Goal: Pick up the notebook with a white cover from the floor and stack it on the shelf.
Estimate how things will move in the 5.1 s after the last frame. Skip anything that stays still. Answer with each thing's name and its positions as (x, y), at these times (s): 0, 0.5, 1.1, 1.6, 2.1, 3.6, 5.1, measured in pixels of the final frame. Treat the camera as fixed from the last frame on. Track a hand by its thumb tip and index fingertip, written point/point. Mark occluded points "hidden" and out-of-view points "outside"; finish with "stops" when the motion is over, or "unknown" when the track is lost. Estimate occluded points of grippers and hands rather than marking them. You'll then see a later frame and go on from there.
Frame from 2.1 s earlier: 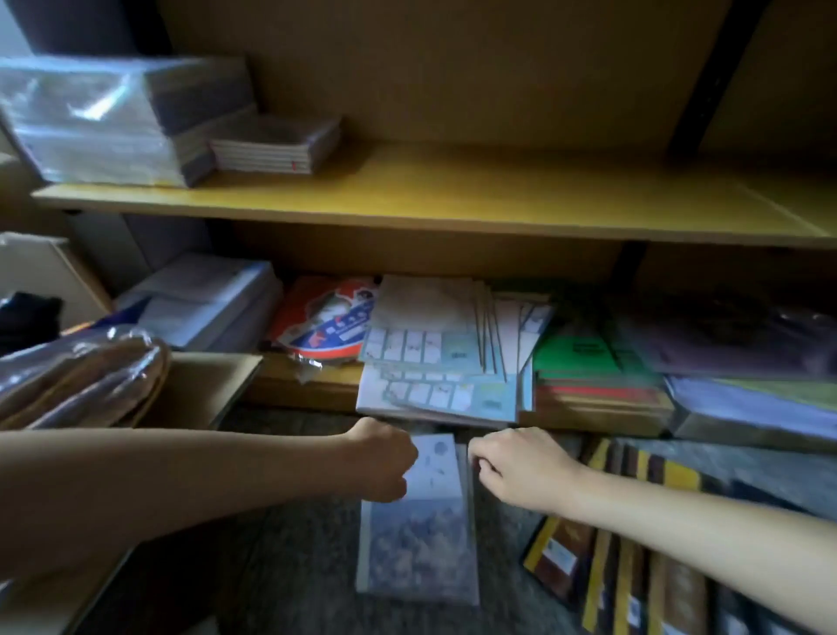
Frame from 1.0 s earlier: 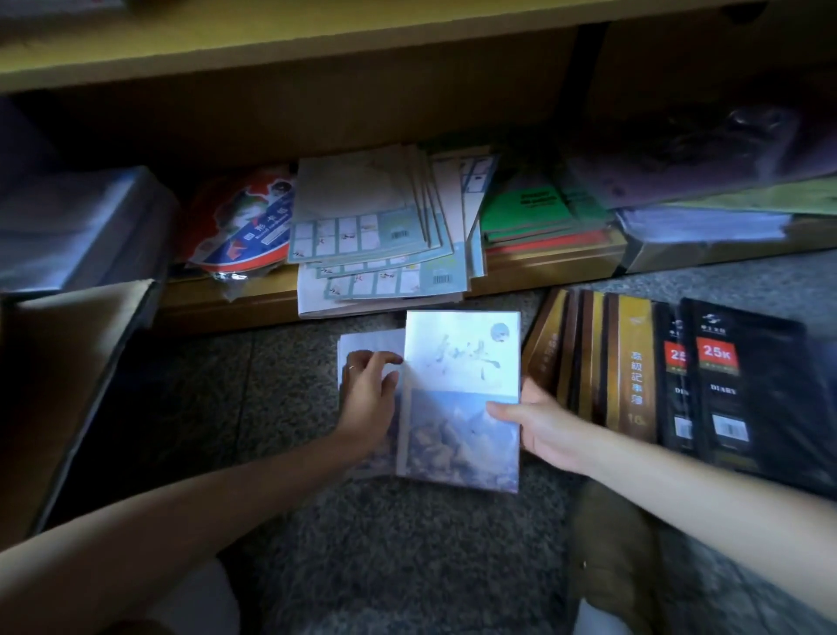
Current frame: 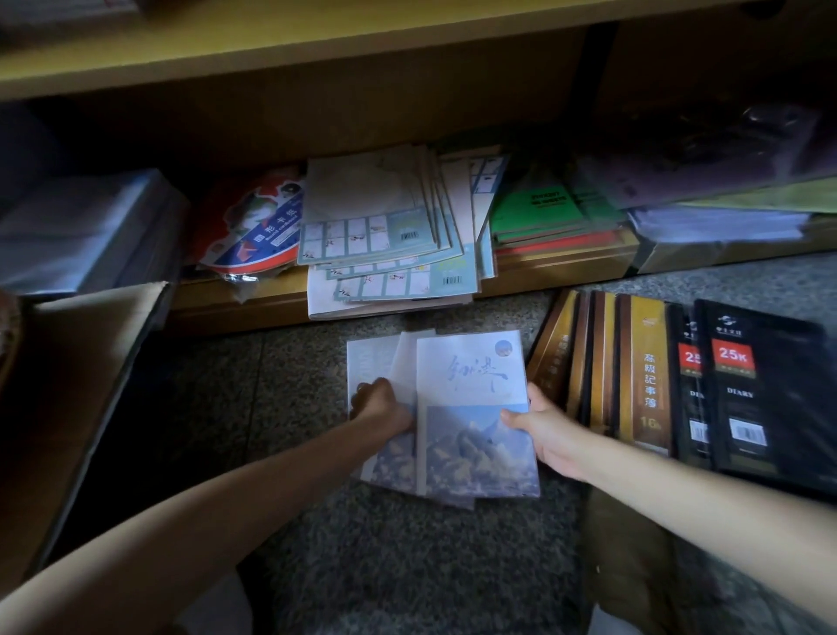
white notebooks with blue mountain covers: (476, 414) (469, 397) (530, 283) outside outside outside outside
left hand: (413, 420)/(383, 393) (402, 361)/(414, 381) (493, 242)/(480, 255) outside outside outside (367, 325)/(361, 312)
right hand: (499, 414)/(498, 383) (498, 401)/(501, 372) (559, 278)/(614, 218) outside outside outside (449, 358)/(448, 342)

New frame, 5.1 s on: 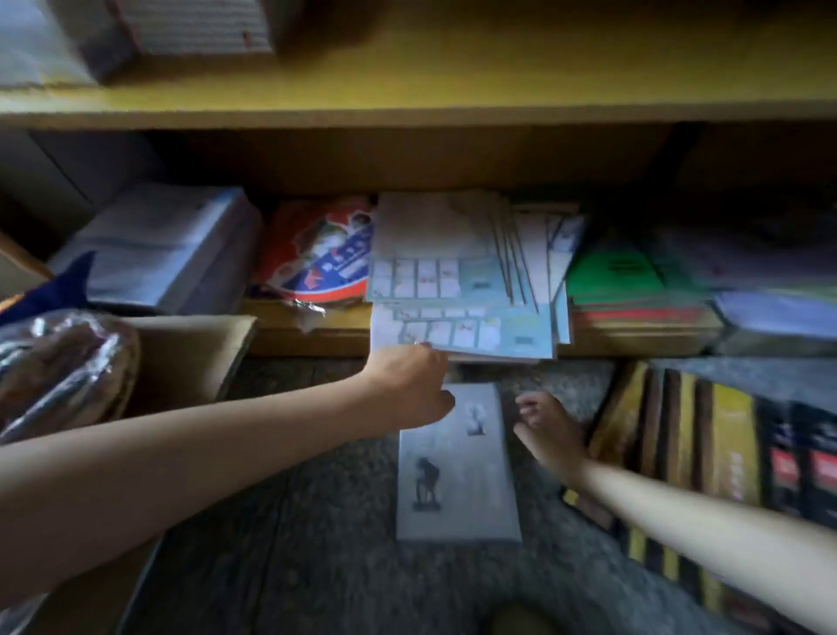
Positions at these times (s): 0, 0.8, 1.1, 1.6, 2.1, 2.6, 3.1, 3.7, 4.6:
gray-white notebooks with statue pictures: (456, 463) (458, 460) (462, 458) (471, 449) (593, 334) (469, 49) outside outside outside
left hand: (446, 386)/(436, 367) (428, 473)/(412, 454) (459, 463)/(435, 436) (466, 442)/(453, 403) (538, 377)/(550, 343) (447, 72)/(433, 5) outside outside (263, 18)/outside
right hand: (513, 423)/(513, 405) (494, 455)/(496, 429) (498, 458)/(497, 431) (500, 472)/(505, 435) (560, 401)/(570, 368) (481, 232)/(470, 206) (395, 0)/outside outside (271, 2)/outside

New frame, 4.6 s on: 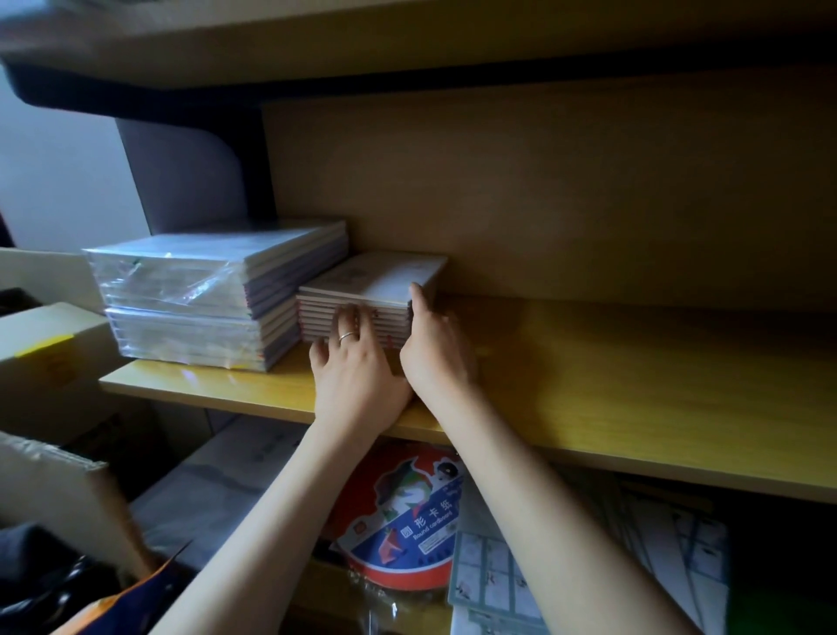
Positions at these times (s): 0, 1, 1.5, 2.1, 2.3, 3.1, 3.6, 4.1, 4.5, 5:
gray-white notebooks with statue pictures: (377, 278) (367, 274) (366, 277) (390, 321) (390, 321) (390, 321) (390, 321) (390, 321) (390, 321) hidden
white notebooks with green garden covers: outside outside outside outside outside outside outside outside (498, 476) (409, 266)
left hand: (413, 346)/(359, 297) (412, 339)/(381, 286) (406, 355)/(382, 288) outside outside outside outside outside (407, 401)/(414, 378) (419, 294)/(391, 286)
right hand: (420, 328)/(416, 276) (405, 310)/(409, 270) (411, 333)/(399, 288) outside outside outside outside outside (619, 570)/(561, 492) (447, 286)/(453, 293)

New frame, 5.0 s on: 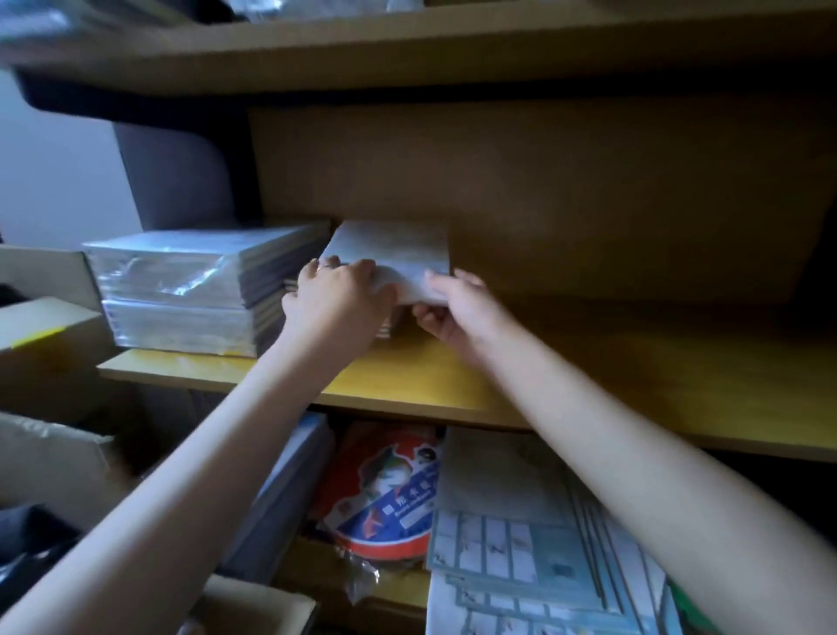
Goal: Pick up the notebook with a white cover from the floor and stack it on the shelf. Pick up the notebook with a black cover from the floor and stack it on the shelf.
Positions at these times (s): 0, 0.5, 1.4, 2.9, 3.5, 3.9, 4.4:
white notebooks with green garden covers: (388, 259) (361, 269) (357, 257) stops
left hand: (397, 283)/(373, 278) (353, 299)/(344, 281) (353, 301)/(347, 255) (357, 339)/(314, 314) (360, 342)/(318, 310) (380, 329)/(350, 280) (479, 375)/(453, 299)
right hand: (422, 277)/(427, 283) (374, 310)/(397, 274) (369, 325)/(389, 265) (413, 348)/(393, 305) (416, 337)/(393, 301) (400, 345)/(377, 277) (564, 369)/(539, 386)

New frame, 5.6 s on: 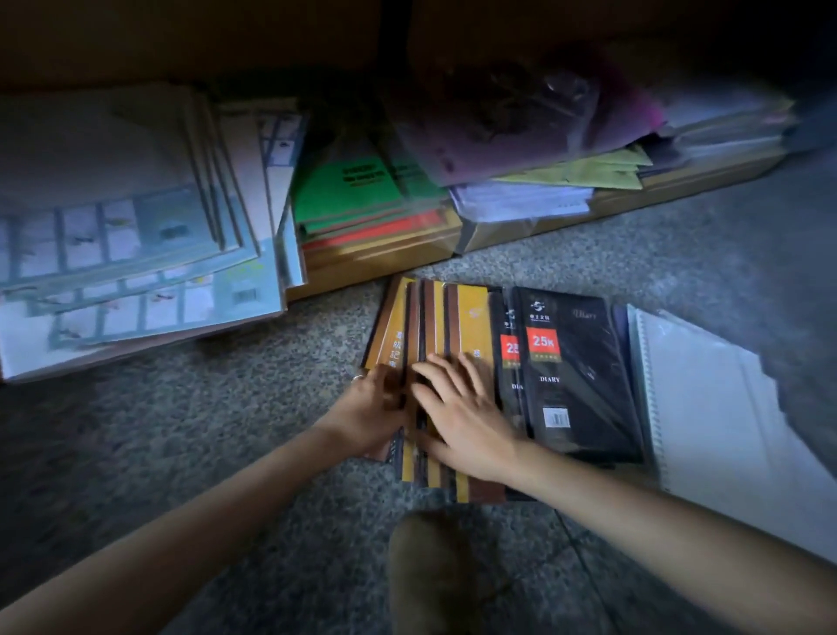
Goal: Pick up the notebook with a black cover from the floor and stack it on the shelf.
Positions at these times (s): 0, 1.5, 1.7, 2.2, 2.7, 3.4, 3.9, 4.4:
black notebook with gold and brown stripe: (388, 354) (388, 377) (381, 379) (416, 398) (417, 408) (311, 392) hidden hidden
black notebook with gold and brown stripe: (415, 347) (415, 347) (415, 347) (464, 325) (569, 308) (426, 358) stops
bunch of black notebooks and diaries: (523, 380) (523, 380) (523, 380) (549, 362) (583, 310) (542, 396) (526, 386) (526, 386)
left hand: (403, 409)/(399, 374) (396, 346)/(396, 349) (388, 346)/(387, 343) (388, 351)/(390, 336) (388, 351)/(387, 330) (335, 311)/(314, 295) unknown
right hand: (417, 436)/(413, 385) (395, 475)/(391, 393) (394, 454)/(388, 387) (464, 430)/(480, 354) (577, 348)/(615, 314) (483, 353)/(488, 335) (389, 249)/(351, 106) outside

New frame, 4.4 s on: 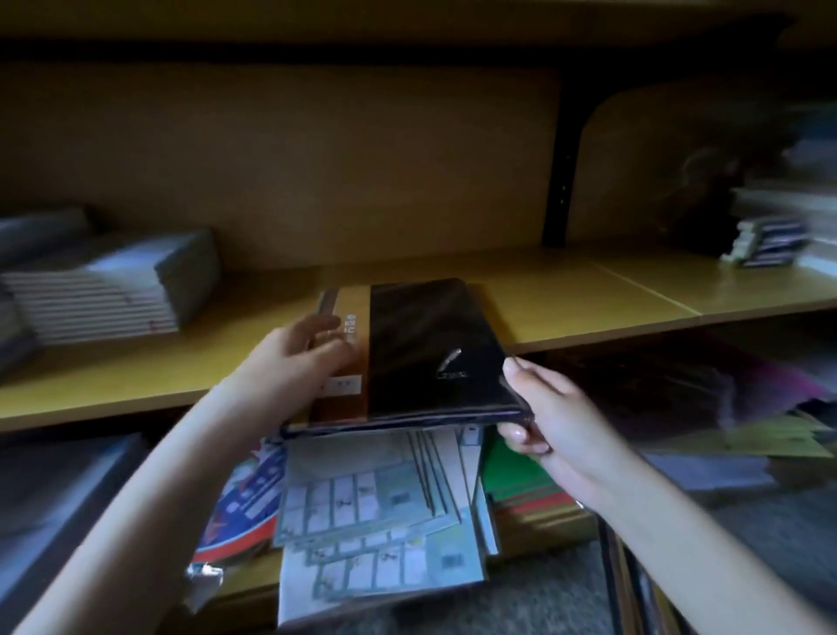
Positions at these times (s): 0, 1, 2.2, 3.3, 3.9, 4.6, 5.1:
black notebook with gold and brown stripe: (399, 356) (272, 306) (254, 308) stops
black notebook with gold and brown stripe: outside outside outside (643, 621) outside (517, 381) (356, 321)
left hand: (358, 326)/(353, 316) (276, 332)/(268, 299) (555, 507)/(558, 507) outside (557, 633)/outside (428, 357)/(439, 370) (266, 315)/(286, 312)
right hand: (500, 366)/(486, 372) (330, 336)/(314, 306) (610, 558)/(595, 571) outside outside (623, 483)/(603, 477) (458, 361)/(458, 316)

